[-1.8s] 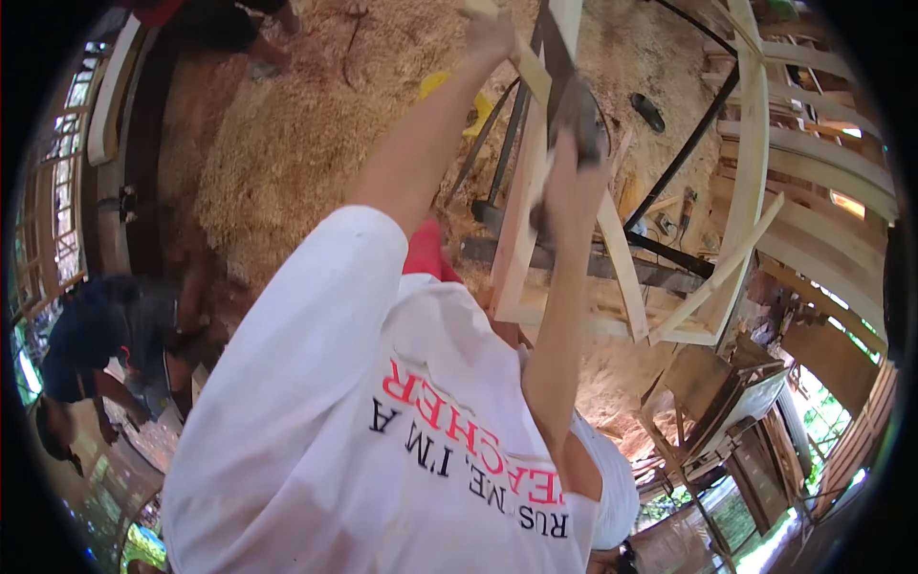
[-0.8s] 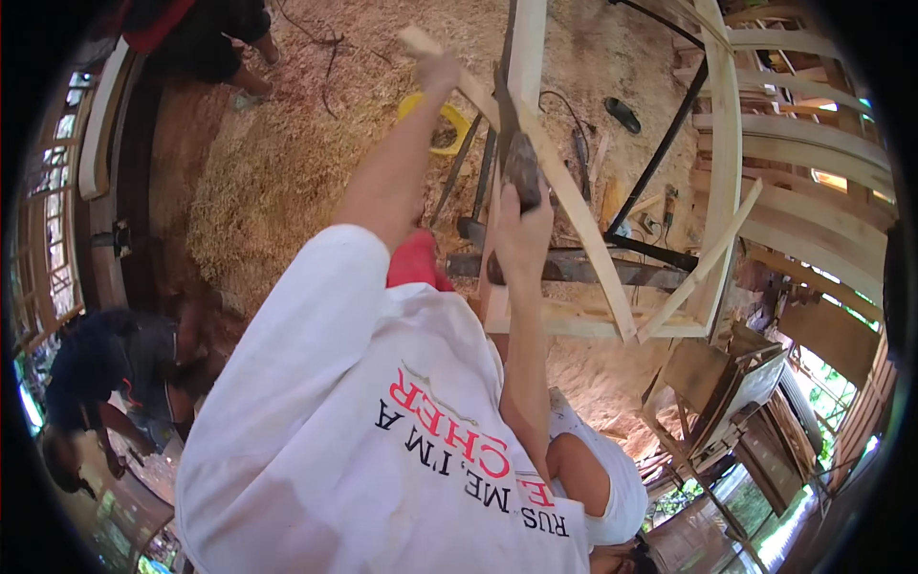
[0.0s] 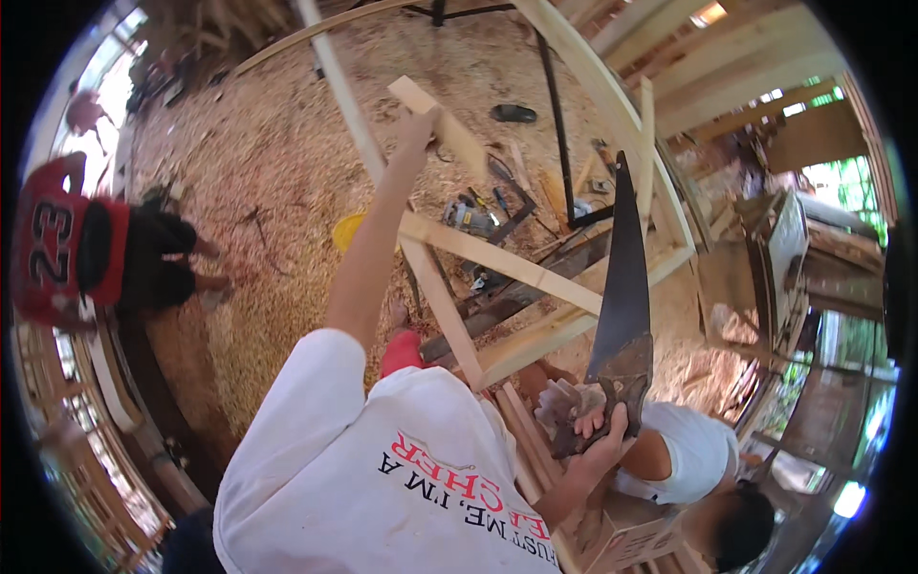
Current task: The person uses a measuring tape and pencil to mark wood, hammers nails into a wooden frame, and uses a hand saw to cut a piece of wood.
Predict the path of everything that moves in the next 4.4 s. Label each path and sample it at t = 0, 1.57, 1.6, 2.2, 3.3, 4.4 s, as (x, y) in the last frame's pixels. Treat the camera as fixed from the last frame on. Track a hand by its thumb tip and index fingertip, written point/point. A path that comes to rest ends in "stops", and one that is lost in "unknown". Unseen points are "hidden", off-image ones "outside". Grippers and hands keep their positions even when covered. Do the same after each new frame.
hand saw with dark wooden handle: (624, 323) (734, 210) (729, 206) (707, 174) (710, 170) (696, 157)
left hand: (436, 111)/(425, 109) (352, 228)/(345, 222) (356, 227)/(348, 221) (613, 129)/(596, 130) (611, 119)/(600, 130) (555, 207)/(541, 205)
right hand: (623, 403)/(609, 413) (740, 252)/(734, 258) (736, 244)/(731, 252) (719, 210)/(716, 194) (725, 203)/(718, 188) (710, 177)/(703, 175)

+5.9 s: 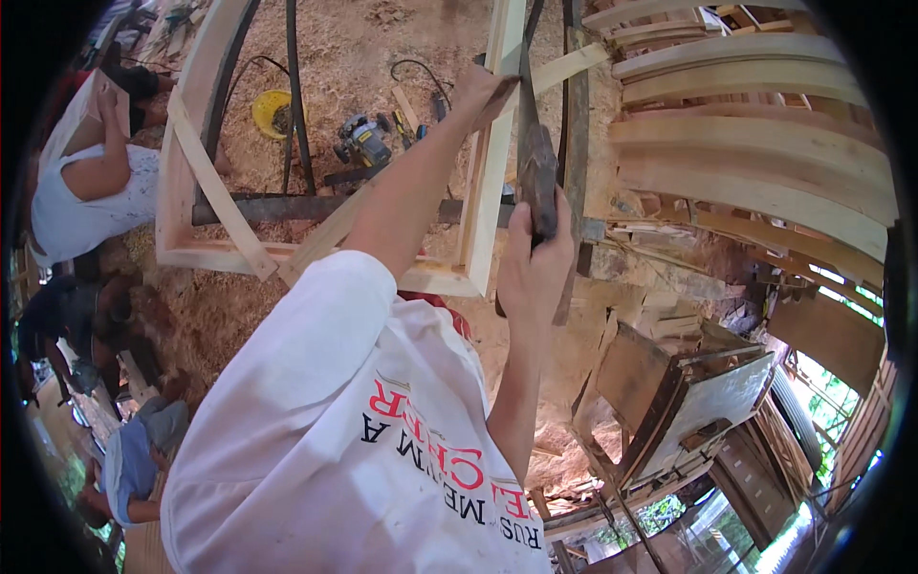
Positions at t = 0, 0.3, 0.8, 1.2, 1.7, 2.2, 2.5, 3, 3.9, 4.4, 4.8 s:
hand saw with dark wooden handle: (536, 151) (537, 123) (543, 171) (537, 167) (540, 175) (545, 176) (544, 141) (537, 93) (542, 96) (529, 160) (526, 246)
left hand: (519, 88)/(506, 96) (515, 81)/(500, 91) (509, 77)/(492, 89) (508, 78)/(489, 90) (512, 73)/(493, 89) (510, 80)/(493, 93) (515, 76)/(494, 89) (494, 72)/(485, 76) (484, 108)/(470, 119) stops
right hand: (526, 213)/(548, 196) (530, 171)/(553, 153) (542, 245)/(563, 220) (533, 235)/(556, 215) (532, 249)/(558, 224) (537, 247)/(561, 223) (537, 199)/(555, 177) (530, 126)/(544, 117) (536, 132)/(543, 127) (523, 215)/(543, 197) (513, 333)/(534, 308)

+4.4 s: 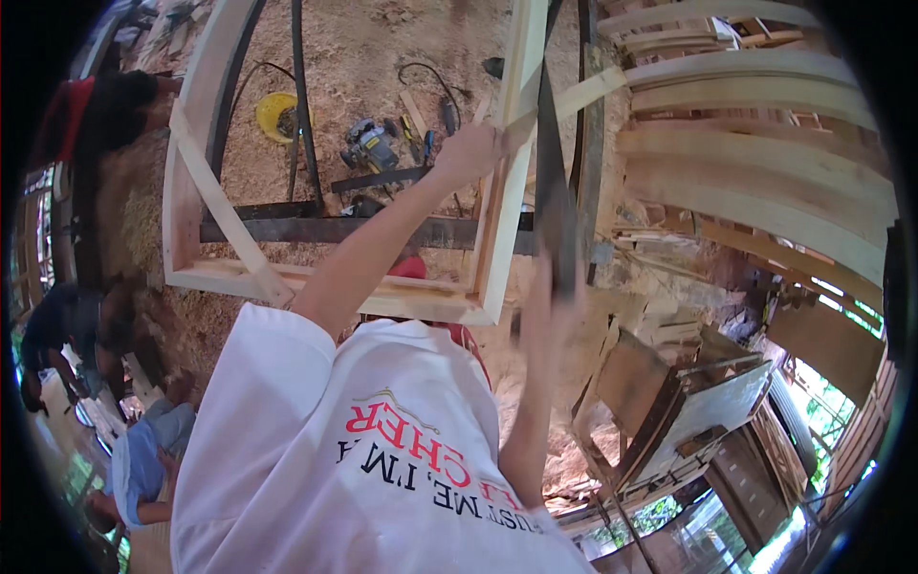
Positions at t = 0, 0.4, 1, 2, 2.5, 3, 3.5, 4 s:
hand saw with dark wooden handle: (554, 201) (546, 290) (545, 310) (548, 144) (559, 93) (565, 100) (552, 202) (552, 313)
right hand: (545, 258)/(565, 238) (530, 374)/(550, 348) (528, 392)/(550, 362) (547, 179)/(555, 167) (550, 104)/(556, 109) (557, 110)/(563, 113) (543, 257)/(568, 237) (546, 372)/(562, 353)

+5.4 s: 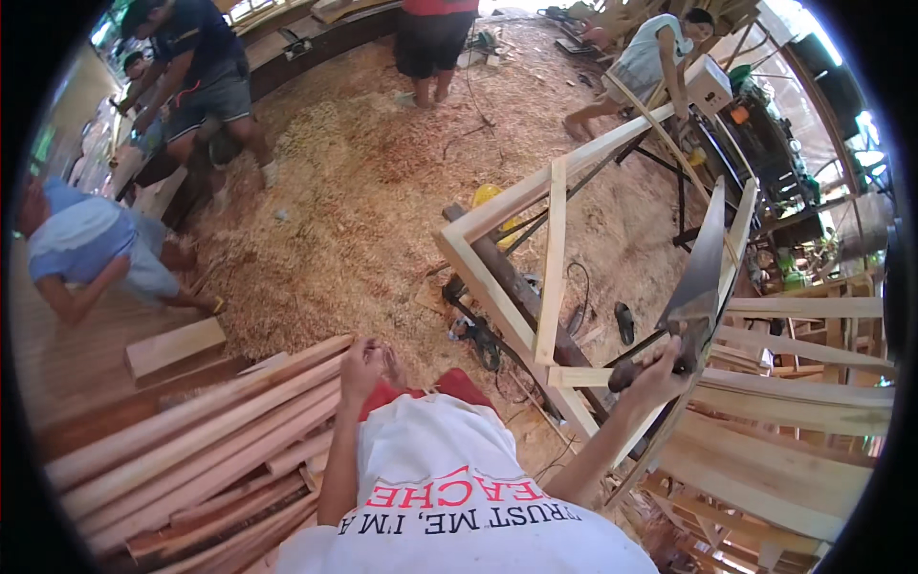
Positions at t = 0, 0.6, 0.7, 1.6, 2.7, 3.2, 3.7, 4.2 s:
hand saw with dark wooden handle: (696, 294) (584, 109) (591, 107) (624, 115) (648, 101) stops
left hand: (378, 350)/(376, 342) (294, 292)/(294, 290) (282, 297)/(282, 296) (522, 71)/(520, 71) (644, 124)/(629, 123) stops
right hand: (679, 337)/(675, 339) (571, 141)/(561, 151) (573, 133)/(567, 140) (601, 118)/(616, 130) (635, 96)/(649, 110) (635, 102)/(647, 116) stops

